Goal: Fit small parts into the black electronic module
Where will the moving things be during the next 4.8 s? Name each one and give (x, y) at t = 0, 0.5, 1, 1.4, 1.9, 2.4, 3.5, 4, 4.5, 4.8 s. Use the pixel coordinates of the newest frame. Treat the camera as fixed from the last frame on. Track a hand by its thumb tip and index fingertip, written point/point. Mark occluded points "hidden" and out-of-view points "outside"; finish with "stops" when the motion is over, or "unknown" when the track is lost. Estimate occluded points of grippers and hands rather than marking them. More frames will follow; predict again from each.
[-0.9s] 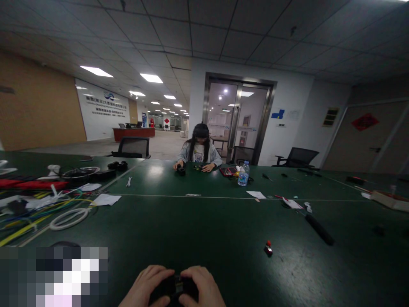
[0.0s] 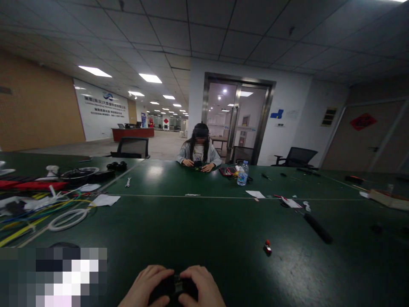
small metal part: (178, 286) (178, 286) (179, 286) (179, 285) (178, 287) (178, 285) (178, 286) (179, 285) (181, 280) (195, 265)
right hand: (186, 303)/(178, 280) (186, 303)/(178, 279) (185, 303)/(176, 284) (184, 304)/(178, 282) (184, 303)/(177, 284) (184, 303)/(178, 283) (184, 300)/(177, 285) (184, 299)/(178, 285) (188, 290)/(184, 277) (195, 270)/(192, 264)

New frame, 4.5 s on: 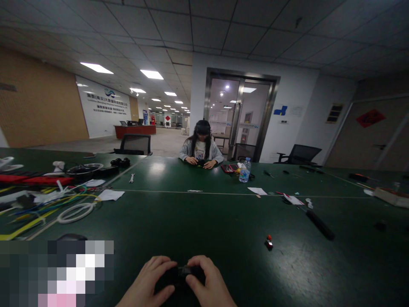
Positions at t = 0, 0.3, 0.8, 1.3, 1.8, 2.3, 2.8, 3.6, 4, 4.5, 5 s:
small metal part: (185, 271) (198, 257) (213, 243) (222, 239) (223, 240) (224, 241) (223, 239) (218, 240) stops
left hand: (168, 287)/(178, 267) (168, 287)/(178, 266) (168, 285)/(177, 265) (168, 285)/(178, 266) (169, 286)/(178, 266) (170, 285)/(179, 266) (169, 285)/(178, 266) (169, 276)/(177, 260) (169, 286)/(178, 264) stops
right hand: (191, 281)/(187, 268) (198, 262)/(195, 256) (215, 244)/(213, 238) (226, 238)/(220, 235) (228, 237)/(222, 232) (229, 237)/(221, 237) (227, 238)/(222, 234) (220, 242)/(217, 236) (223, 239)/(217, 235) (220, 241)/(216, 237) (219, 242)/(215, 236)

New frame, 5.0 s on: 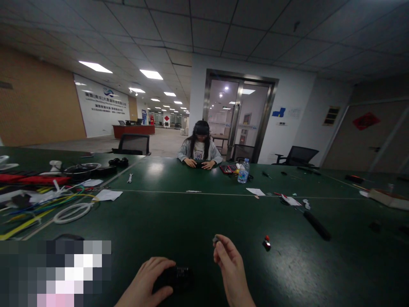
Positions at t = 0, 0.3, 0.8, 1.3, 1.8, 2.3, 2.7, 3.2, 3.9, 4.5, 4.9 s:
small metal part: (215, 241) (214, 242) (197, 254) (183, 274) (181, 279) (181, 279) (181, 277) (181, 278) (180, 277) (180, 271) (180, 271)
left hand: (166, 288)/(176, 267) (165, 287)/(176, 266) (167, 290)/(177, 266) (168, 290)/(178, 265) (169, 290)/(178, 266) (168, 289)/(177, 266) (168, 288)/(177, 266) (166, 289)/(176, 266) (167, 289)/(177, 265) (173, 279)/(176, 257) (175, 280)/(178, 262)
right hand: (218, 242)/(214, 237) (217, 242)/(213, 237) (199, 258)/(196, 252) (186, 283)/(181, 275) (184, 289)/(178, 280) (186, 292)/(178, 279) (188, 294)/(182, 266) (188, 296)/(184, 263) (189, 293)/(185, 262) (186, 283)/(184, 264) (186, 282)/(183, 265)

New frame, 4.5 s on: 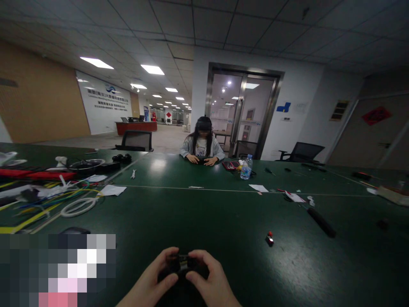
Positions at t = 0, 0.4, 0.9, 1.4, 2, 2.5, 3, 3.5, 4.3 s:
small metal part: (183, 264) (183, 265) (183, 265) (183, 265) (184, 267) (184, 267) (184, 267) (185, 266) (213, 239)
left hand: (177, 273)/(179, 251) (178, 274)/(181, 256) stops
right hand: (190, 276)/(187, 258) (189, 276)/(187, 259) (189, 277)/(186, 259) (188, 277)/(185, 263) (186, 279)/(183, 265) (187, 276)/(183, 265) (186, 275)/(183, 266) (188, 275)/(184, 266) (216, 240)/(214, 232)

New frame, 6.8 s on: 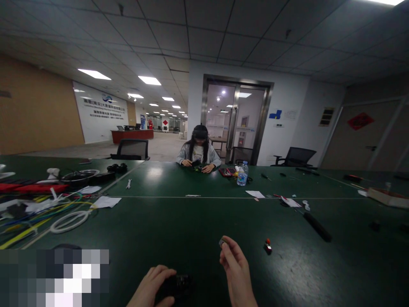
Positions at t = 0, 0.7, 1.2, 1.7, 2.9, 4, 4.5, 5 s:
black electronic module: (176, 285) (176, 286) (177, 286) (177, 286) (183, 280) stops
small metal part: (222, 243) (222, 245) (221, 244) (222, 244) (210, 254) (212, 255) (199, 264) (187, 280)
left hand: (168, 298)/(178, 275) (167, 298)/(179, 274) (167, 298)/(178, 275) (167, 299)/(178, 275) (169, 294)/(182, 269) stops
right hand: (225, 244)/(223, 238) (224, 244)/(222, 239) (224, 244)/(222, 239) (225, 244)/(222, 239) (211, 253)/(209, 250) (214, 254)/(210, 250) (201, 266)/(200, 258) (190, 287)/(183, 279)

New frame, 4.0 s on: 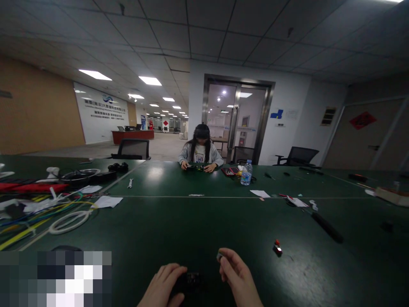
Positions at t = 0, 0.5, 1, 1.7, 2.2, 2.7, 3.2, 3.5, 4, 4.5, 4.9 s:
small metal part: (219, 257) (206, 266) (194, 283) (192, 287) (195, 276) stops
left hand: (175, 295)/(188, 270) (178, 296)/(189, 272) (178, 297)/(189, 272) (178, 297)/(190, 273) (180, 284)/(188, 260) (184, 292)/(189, 269) (184, 292)/(187, 269) (183, 291)/(187, 269) (183, 288)/(186, 267) (182, 287)/(187, 268) (182, 290)/(188, 266)
right hand: (222, 256)/(217, 251) (209, 268)/(207, 260) (197, 291)/(190, 283) (200, 302)/(194, 270) (200, 286)/(197, 266) (197, 289)/(194, 269) (196, 290)/(194, 270) (197, 291)/(194, 272) (197, 287)/(194, 273) (198, 290)/(194, 272) (196, 292)/(191, 275)

